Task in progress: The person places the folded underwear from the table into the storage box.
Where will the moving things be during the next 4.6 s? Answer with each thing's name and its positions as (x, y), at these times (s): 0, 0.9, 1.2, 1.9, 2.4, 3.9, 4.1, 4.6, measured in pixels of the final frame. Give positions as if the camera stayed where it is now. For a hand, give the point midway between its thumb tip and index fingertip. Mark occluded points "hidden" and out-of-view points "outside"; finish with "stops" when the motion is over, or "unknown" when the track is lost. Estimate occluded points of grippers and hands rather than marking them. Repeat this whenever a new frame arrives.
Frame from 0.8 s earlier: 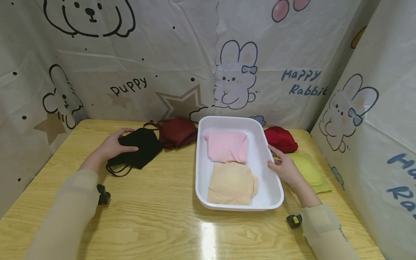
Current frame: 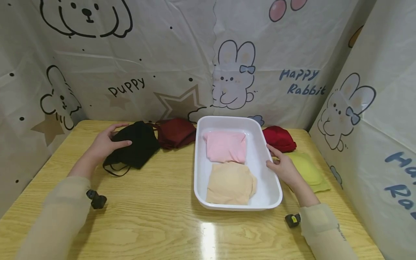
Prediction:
black folded bra: (133, 146) (132, 136) (133, 132) (141, 126) (154, 122) (217, 133) (223, 137) (232, 152)
left hand: (132, 132) (128, 123) (128, 119) (136, 113) (146, 109) (206, 121) (211, 126) (221, 140)

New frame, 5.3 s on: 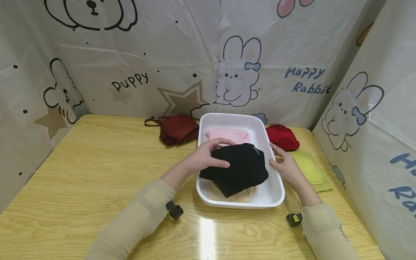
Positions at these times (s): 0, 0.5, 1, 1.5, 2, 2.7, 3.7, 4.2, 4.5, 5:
black folded bra: (236, 169) (235, 176) (233, 180) stops
left hand: (231, 154) (234, 163) (235, 167) (233, 166) (232, 166) (231, 165) (232, 153) (229, 145) (227, 140) (219, 125)

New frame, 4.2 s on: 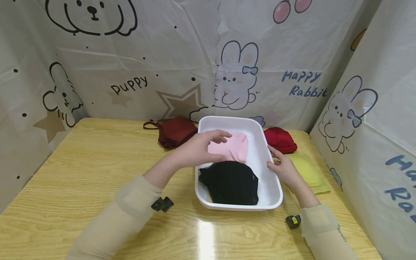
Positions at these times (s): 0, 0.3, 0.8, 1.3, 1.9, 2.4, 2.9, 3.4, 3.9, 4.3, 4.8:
left hand: (228, 147) (226, 142) (217, 127) (204, 116) (184, 107) (172, 101) (172, 106) (169, 115) (169, 123) stops

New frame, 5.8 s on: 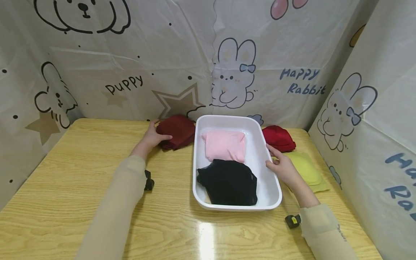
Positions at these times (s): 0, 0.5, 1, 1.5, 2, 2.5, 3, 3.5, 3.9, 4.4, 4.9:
maroon folded bra: (176, 132) (175, 131) (176, 131) (177, 132) (176, 130) (174, 127) (173, 123) (176, 117) (187, 114) (203, 118) (214, 124)
left hand: (166, 127) (164, 126) (164, 123) (171, 123) (169, 119) (165, 115) (162, 110) (166, 103) (176, 99) (192, 102) (203, 109)

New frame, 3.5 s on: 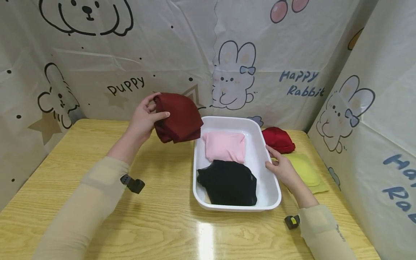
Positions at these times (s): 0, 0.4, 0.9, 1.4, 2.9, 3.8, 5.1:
maroon folded bra: (177, 118) (188, 114) (204, 118) (215, 124) (223, 137) (229, 144) (228, 145)
left hand: (167, 104) (177, 100) (193, 103) (204, 110) (212, 123) (212, 125) (205, 119)

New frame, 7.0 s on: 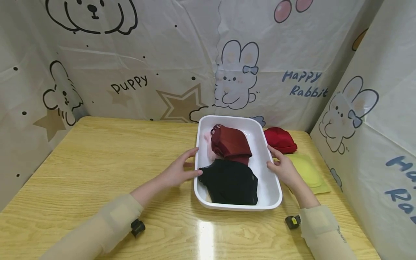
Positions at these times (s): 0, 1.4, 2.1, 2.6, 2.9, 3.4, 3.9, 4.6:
right hand: (265, 153) (265, 153) (275, 150) (291, 150) (294, 152) (295, 158) (295, 159) (293, 161)

